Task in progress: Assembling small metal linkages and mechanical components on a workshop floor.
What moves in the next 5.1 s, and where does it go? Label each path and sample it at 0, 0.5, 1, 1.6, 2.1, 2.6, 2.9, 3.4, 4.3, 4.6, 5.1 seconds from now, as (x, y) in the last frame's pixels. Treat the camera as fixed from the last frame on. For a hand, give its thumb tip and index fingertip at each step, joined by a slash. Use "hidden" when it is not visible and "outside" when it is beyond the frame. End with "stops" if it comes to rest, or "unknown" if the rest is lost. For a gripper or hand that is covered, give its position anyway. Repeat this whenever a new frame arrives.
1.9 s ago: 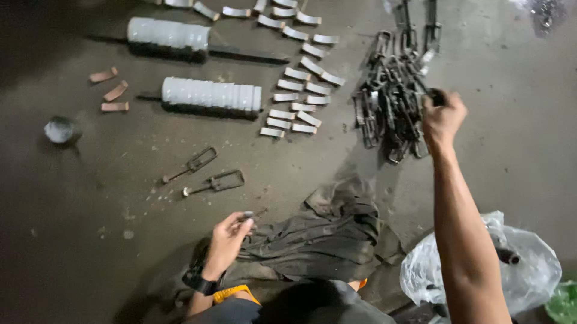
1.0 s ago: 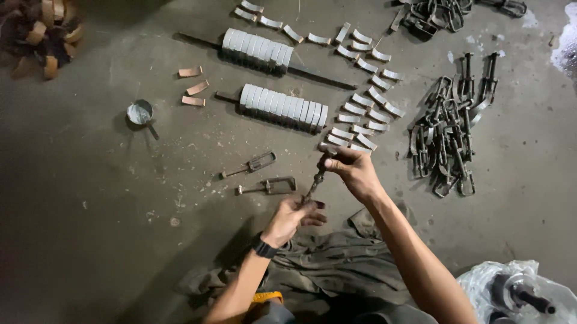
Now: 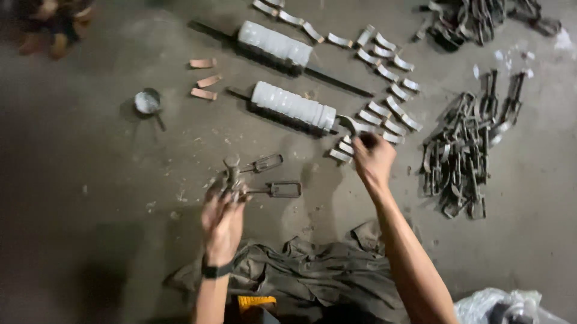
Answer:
dark steel screw clamp with long hex bolt: (233, 180) (260, 152) (299, 157) (305, 175) (294, 170) (271, 177) (285, 167) (317, 191) (340, 211) (339, 202) (301, 177)
curved white-coated brake lining: (349, 125) (307, 206) (297, 192) (298, 196) (284, 184) (260, 191) (268, 185) (268, 193) (290, 204) (290, 197) hidden
curved cast metal brake shoe: (340, 156) (340, 156) (340, 156) hidden hidden (335, 150) (330, 172) (302, 205) (290, 198) (290, 191) (296, 201)
left hand: (233, 201)/(231, 188) (280, 193)/(281, 179) (293, 194)/(274, 153) (282, 184)/(292, 171) (267, 178)/(274, 165) (247, 190)/(256, 170) (262, 187)/(268, 165) (274, 203)/(284, 178) (297, 209)/(296, 185) (297, 203)/(300, 183) (284, 177)/(297, 165)
right hand: (357, 138)/(358, 141) (323, 218)/(328, 211) (322, 204)/(317, 196) (297, 182)/(305, 168) (302, 181)/(299, 136) (329, 159)/(325, 143) (341, 183)/(345, 177) (314, 217)/(320, 211) (309, 214)/(313, 210) (317, 210)/(323, 204) (288, 191)/(292, 160)

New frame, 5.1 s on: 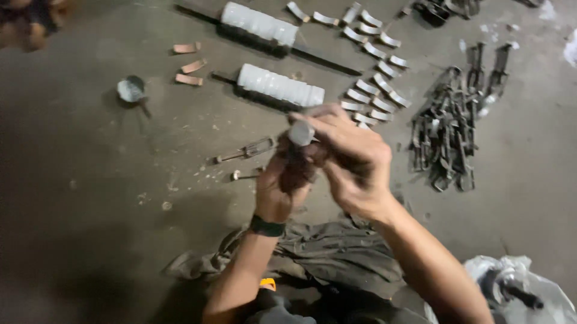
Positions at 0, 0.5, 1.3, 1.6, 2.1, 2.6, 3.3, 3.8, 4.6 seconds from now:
dark steel screw clamp with long hex bolt: (299, 144) (298, 145) (300, 138) (306, 129) (314, 131) (317, 143) (336, 153) (338, 152) (331, 143)
curved cast metal brake shoe: (294, 174) (305, 169) (289, 170) (292, 164) (296, 162) (299, 165) (301, 163) (302, 162) (296, 156)
curved steel backing strip: hidden hidden (381, 168) (313, 165) (301, 158) (302, 160) (306, 160) (306, 159) (299, 151)
left hand: (280, 151)/(293, 138) (282, 156)/(296, 136) (275, 158)/(289, 148) (274, 154)/(282, 145) (280, 155)/(290, 146) (282, 154)/(294, 147) (290, 157)/(298, 150) (293, 158)/(304, 156) (287, 152)/(301, 146)
right hand: (289, 151)/(291, 117) (318, 146)/(317, 106) (369, 176)/(374, 165) (322, 179)/(330, 169) (307, 171)/(315, 160) (314, 158)/(318, 114) (334, 152)/(347, 138) (342, 160)/(345, 144) (321, 173)/(326, 153)

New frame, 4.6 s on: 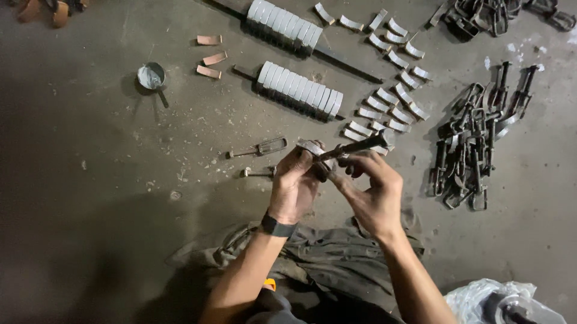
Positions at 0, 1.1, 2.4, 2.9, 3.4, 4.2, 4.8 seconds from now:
dark steel screw clamp with long hex bolt: (352, 148) (344, 174) (337, 180) (291, 153) (277, 174) (253, 211) (285, 204)
curved white-coated brake lining: hidden hidden hidden (272, 147) (265, 165) (269, 194) hidden
curved cast metal brake shoe: (315, 157) (314, 169) (323, 159) (268, 143) (263, 158) (275, 188) (280, 166)
curved steel backing strip: (318, 153) (323, 169) (322, 166) (274, 150) (267, 168) (265, 196) (278, 185)
steel loop clamp with bright bolt head: (260, 173) (260, 173) (260, 173) (260, 173) (260, 173) (316, 183) (329, 191)
left hand: (306, 153)/(320, 148) (325, 170)/(325, 159) (311, 180)/(323, 146) (276, 162)/(250, 119) (260, 170)/(262, 165) (254, 181)/(272, 179) (284, 173)/(288, 173)
right hand: (339, 177)/(345, 157) (371, 178)/(383, 190) (357, 193)/(359, 206) (316, 163)/(311, 181) (290, 197)/(283, 210) (336, 195)/(329, 171) (329, 203)/(335, 182)

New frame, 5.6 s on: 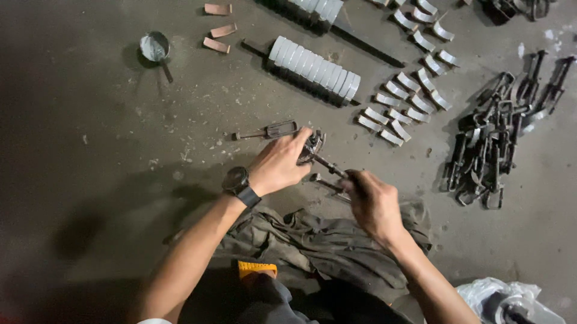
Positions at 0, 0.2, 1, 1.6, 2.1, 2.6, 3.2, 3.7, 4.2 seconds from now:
dark steel screw clamp with long hex bolt: (330, 167) (328, 170) (207, 176) (274, 130) (261, 149) (292, 169) (328, 202) (336, 176) (334, 144)
curved cast metal brake shoe: (313, 146) (317, 148) (205, 182) (259, 125) (245, 151) (289, 164) (323, 195) (327, 162) (319, 138)
steel loop clamp with rusty bolt: (268, 131) (268, 131) (256, 139) (288, 149) (298, 147) (422, 163) (345, 216) (352, 185) (357, 153)
left hand: (305, 164)/(307, 130) (309, 166)/(313, 135) (223, 181)/(221, 182) (274, 137)/(255, 119) (262, 157)/(251, 148) (301, 177)/(299, 163) (313, 214)/(325, 202) (335, 175)/(329, 167) (333, 150)/(323, 139)
right hand: (342, 185)/(344, 176) (347, 178)/(346, 185) (277, 142)/(270, 128) (299, 169)/(306, 151) (304, 154)/(302, 147) (446, 142)/(419, 122) (342, 256)/(334, 254) (348, 206)/(344, 191) (360, 144)/(354, 147)

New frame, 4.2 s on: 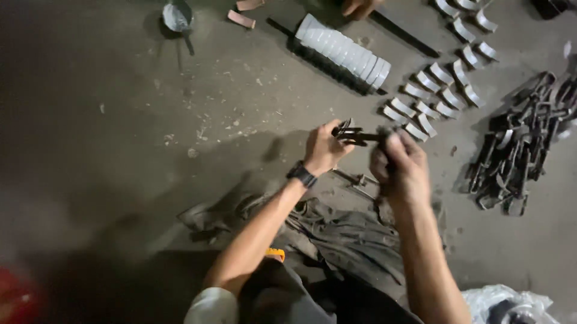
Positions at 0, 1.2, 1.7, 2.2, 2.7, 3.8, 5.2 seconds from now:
dark steel screw clamp with long hex bolt: (359, 137) (332, 168) (287, 138) (294, 145) (309, 153) (359, 151) (337, 193)
curved white-coated brake lining: hidden (330, 157) (307, 131) (310, 140) (329, 149) (347, 140) hidden
curved cast metal brake shoe: (343, 130) (327, 145) (314, 128) (318, 138) (339, 149) (344, 133) (342, 181)
curved steel backing strip: hidden (332, 160) (303, 132) (306, 141) (326, 150) (348, 143) hidden
steel loop clamp with bright bolt head: (359, 184) (359, 184) (355, 175) (381, 170) (449, 191) (350, 189) (350, 189)
steel loop clamp with rusty bolt: (388, 148) (352, 179) (374, 154) (374, 154) (374, 154) (374, 154) (370, 222)
left hand: (357, 143)/(347, 130) (338, 172)/(351, 168) (288, 142)/(291, 128) (285, 146)/(294, 132) (296, 158)/(313, 144) (339, 145)/(331, 111) (335, 197)/(343, 177)
right hand: (394, 140)/(385, 142) (352, 194)/(349, 209) (354, 177)/(367, 151) (369, 200)/(361, 187) (439, 178)/(456, 153) (381, 175)/(378, 186) (379, 256)/(345, 224)

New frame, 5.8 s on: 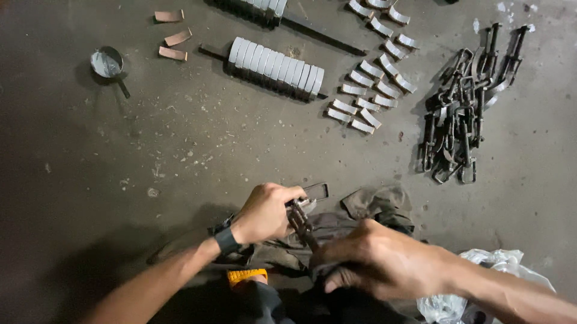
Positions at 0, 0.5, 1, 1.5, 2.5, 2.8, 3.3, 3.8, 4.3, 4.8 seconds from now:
dark steel screw clamp with long hex bolt: (303, 227) (290, 217) (224, 126) (218, 119) stops
curved cast metal brake shoe: (299, 207) (283, 206) (202, 125) (195, 126) stops
steel loop clamp with rusty bolt: (332, 273) (325, 234) (330, 155) (330, 155) (330, 155) (330, 155) (330, 155) (330, 155) (330, 155) hidden
dark steel screw clamp with long hex bolt: hidden hidden hidden (517, 160) (334, 128) (255, 129) (238, 104) (267, 92) (314, 120) (306, 122)
curved white-coated brake lining: (318, 80) (318, 80) (318, 80) (318, 80) (318, 80) (318, 80) (334, 109) (298, 137) (294, 146) (302, 146)
left hand: (298, 220)/(303, 202) (281, 207)/(290, 194) (220, 137)/(190, 117) (310, 135)/(296, 134) (314, 155)/(319, 146) (248, 155)/(247, 149) (256, 142)/(250, 141) (273, 146)/(265, 105) (285, 148)/(295, 133) (286, 144)/(293, 130)
right hand: (327, 292)/(314, 273) (331, 252)/(316, 235) (405, 151)/(406, 143) (510, 152)/(518, 155) (358, 100)/(355, 83) (320, 102)/(327, 100) (346, 134)/(344, 131) (317, 164)/(316, 157) (322, 116)/(314, 92) (311, 132)/(307, 101)

